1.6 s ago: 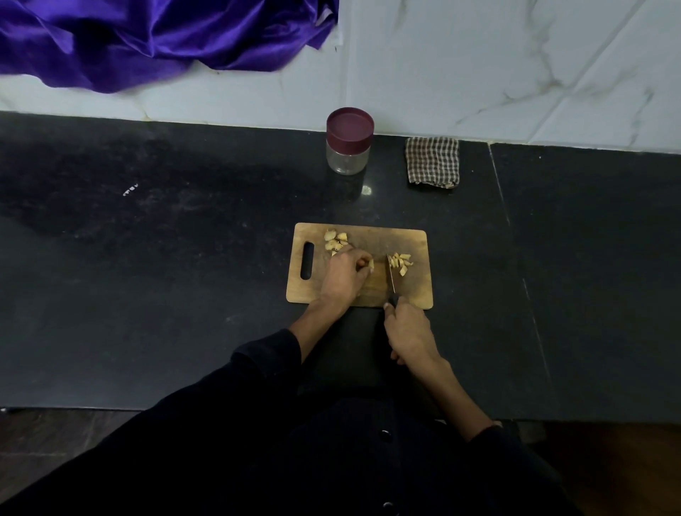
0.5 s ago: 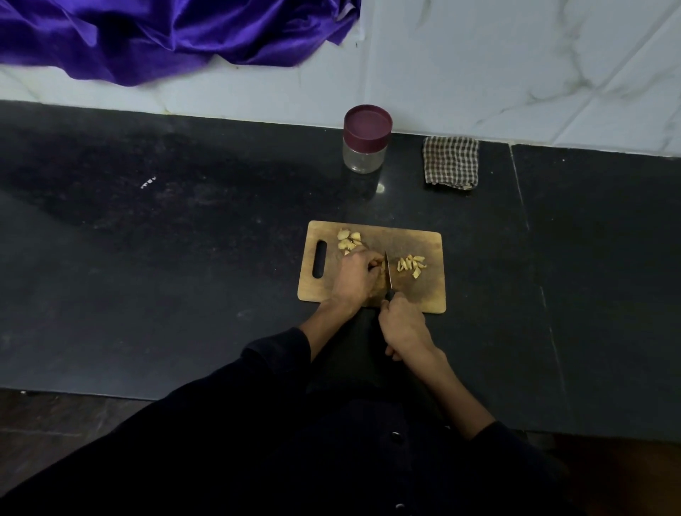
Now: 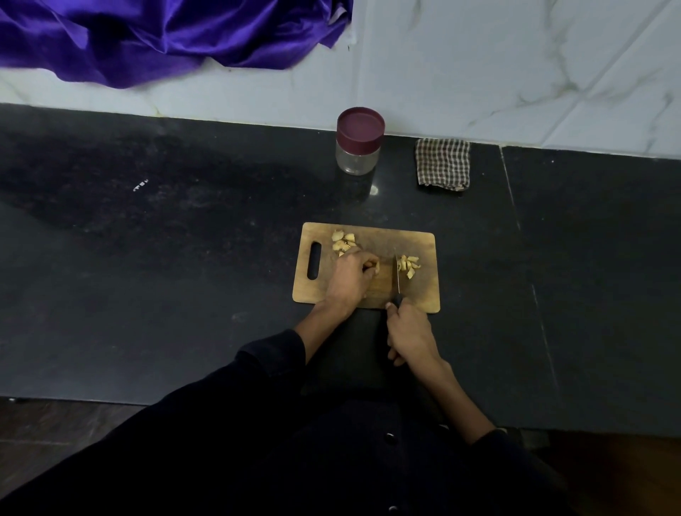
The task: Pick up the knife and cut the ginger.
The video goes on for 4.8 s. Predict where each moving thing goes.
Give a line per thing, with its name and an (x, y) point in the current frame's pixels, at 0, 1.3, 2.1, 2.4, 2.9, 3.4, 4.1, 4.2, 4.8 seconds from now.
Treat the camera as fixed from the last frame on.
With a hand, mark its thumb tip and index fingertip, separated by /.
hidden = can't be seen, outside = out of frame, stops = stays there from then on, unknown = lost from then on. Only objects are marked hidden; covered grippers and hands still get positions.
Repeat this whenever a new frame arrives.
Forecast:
black-handled knife: (398, 286) (381, 286) (394, 290) (391, 291) (392, 284) (384, 289) (397, 289) (395, 287) (388, 281)
left hand: (372, 269)/(377, 262) (368, 268)/(376, 261) (375, 266)/(380, 259) (379, 267)/(383, 264) (380, 266)/(380, 269) (360, 271)/(366, 267) (358, 276)/(364, 269) (356, 275)/(361, 269) (344, 256)/(336, 252)
right hand: (390, 304)/(392, 315) (375, 308)/(380, 311) (387, 307)/(390, 318) (387, 308)/(389, 315) (389, 299)/(391, 307) (381, 305)/(384, 316) (393, 302)/(399, 310) (396, 296)/(400, 306) (388, 291)/(394, 298)

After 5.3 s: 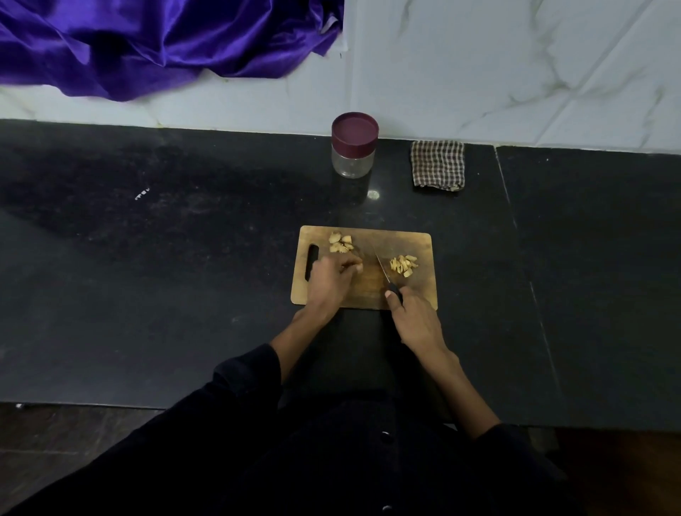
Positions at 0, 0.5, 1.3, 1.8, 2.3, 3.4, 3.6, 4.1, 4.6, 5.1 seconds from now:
black-handled knife: (388, 281) (395, 275) (387, 281) (380, 283) (376, 285) (382, 286) (377, 287) (377, 289) (387, 288) (375, 285)
ginger slice: (359, 267) (374, 271) (371, 269) stops
right hand: (389, 289)/(392, 299) (398, 289)/(394, 300) (384, 297)/(387, 305) (375, 301)/(380, 304) (375, 309)/(379, 307) (377, 303)/(382, 312) (373, 304)/(378, 313) (375, 309)/(381, 313) (381, 304)/(385, 311) (370, 304)/(375, 309)

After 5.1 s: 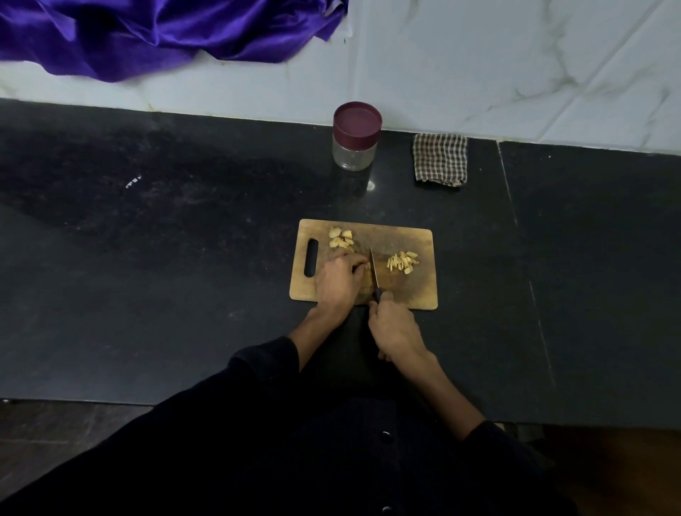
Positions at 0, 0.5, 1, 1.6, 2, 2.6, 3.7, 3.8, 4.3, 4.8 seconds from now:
black-handled knife: (376, 282) (376, 289) (376, 282) (374, 284) (373, 285) (383, 283) (381, 287) (396, 285) (392, 276) (394, 277)
left hand: (361, 266)/(365, 258) (362, 264)/(366, 260) (359, 267)/(364, 259) (359, 266)/(364, 261) (360, 267)/(365, 264) (361, 267)/(365, 257) (356, 278)/(366, 269) (356, 279)/(365, 274) (343, 258)/(338, 254) (336, 260)/(336, 256)
right hand: (370, 301)/(375, 306) (372, 310)/(376, 316) (371, 301)/(376, 309) (369, 301)/(374, 308) (367, 303)/(371, 309) (377, 301)/(381, 310) (381, 304)/(385, 312) (391, 301)/(394, 310) (388, 294)/(391, 303) (387, 295)/(391, 301)

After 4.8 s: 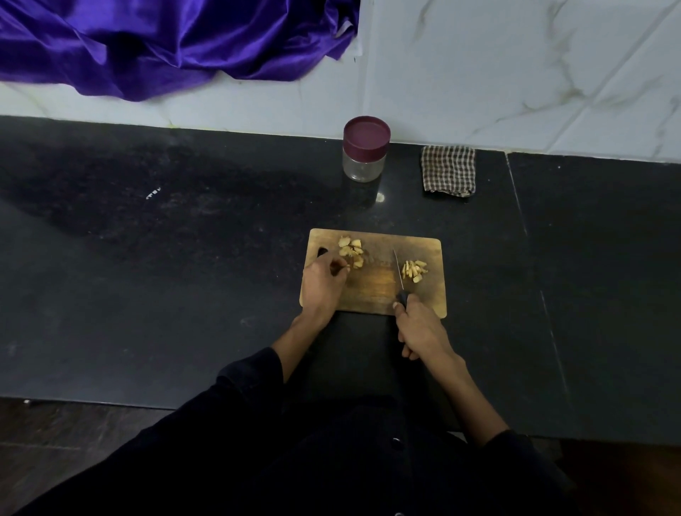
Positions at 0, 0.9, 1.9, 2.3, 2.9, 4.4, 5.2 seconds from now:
black-handled knife: (402, 285) (403, 285) (402, 285) (403, 285) (402, 285) (388, 289) (404, 294)
ginger slice: (359, 263) (359, 263) (353, 260) (383, 268) (376, 272) (380, 275) (381, 276)
left hand: (346, 268)/(346, 264) (350, 266)/(353, 258) (346, 257)/(348, 255) (376, 265)/(380, 264) (373, 271)/(376, 270) stops
right hand: (396, 303)/(400, 309) (396, 302)/(399, 311) (396, 303)/(399, 311) (397, 302)/(399, 310) (396, 303)/(399, 310) (382, 307)/(387, 315) (397, 310)/(400, 321)

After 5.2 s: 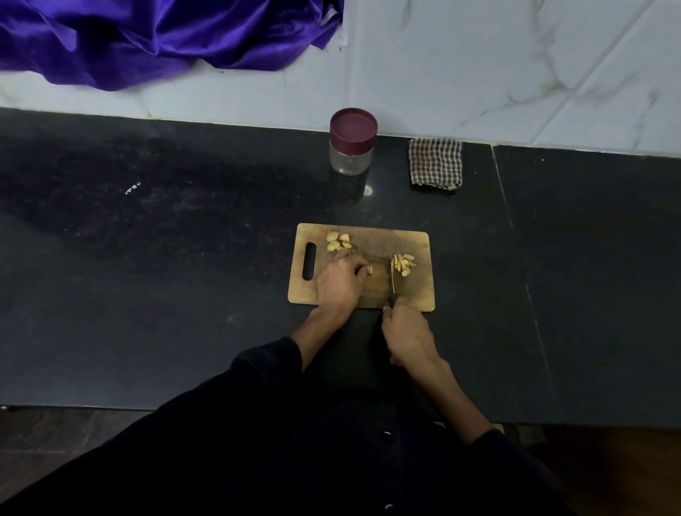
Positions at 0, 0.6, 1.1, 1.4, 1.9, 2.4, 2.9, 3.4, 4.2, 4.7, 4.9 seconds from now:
black-handled knife: (393, 288) (376, 284) (375, 292) (386, 291) (390, 288) (376, 286) (372, 287) stops
right hand: (386, 305)/(389, 314) (367, 303)/(371, 310) (371, 315)/(374, 316) (380, 310)/(382, 316) (383, 305)/(385, 313) (370, 304)/(374, 310) (369, 308)/(374, 306) (371, 314)/(375, 313) (366, 306)/(369, 311) stops

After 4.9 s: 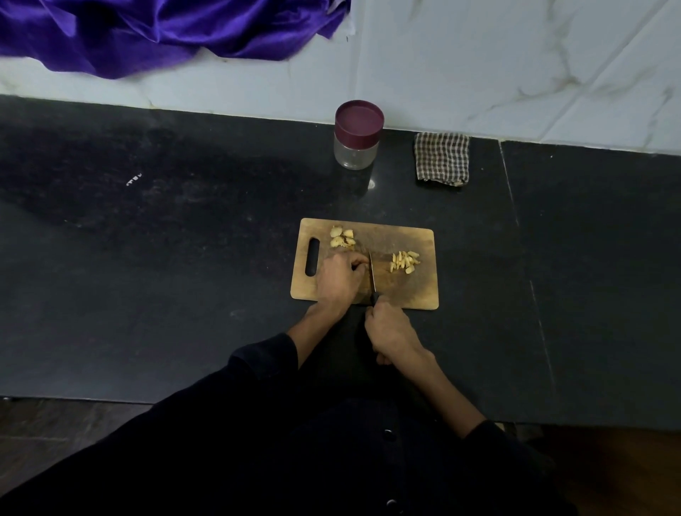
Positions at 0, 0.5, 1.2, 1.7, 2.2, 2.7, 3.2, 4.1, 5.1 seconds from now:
black-handled knife: (373, 286) (389, 290) (380, 287) (404, 286) (404, 283) (388, 266) (384, 262) (392, 264) (392, 268)
ginger slice: (335, 243) (335, 243) (335, 243) (335, 243) (335, 243) (335, 243) (335, 242) (367, 267) (367, 265)
left hand: (363, 264)/(366, 259) (364, 264)/(367, 261) (354, 262)/(356, 258) (369, 266)/(383, 247) (380, 279)/(400, 252) (337, 260)/(337, 245) (337, 244)/(328, 238) (362, 265)/(364, 263) (362, 268)/(367, 255)
right hand: (369, 307)/(373, 310) (384, 309)/(388, 316) (378, 304)/(383, 309) (403, 297)/(407, 297) (405, 301)/(409, 302) (387, 283)/(389, 283) (383, 282)/(383, 279) (390, 284)/(388, 280) (389, 288)/(386, 289)

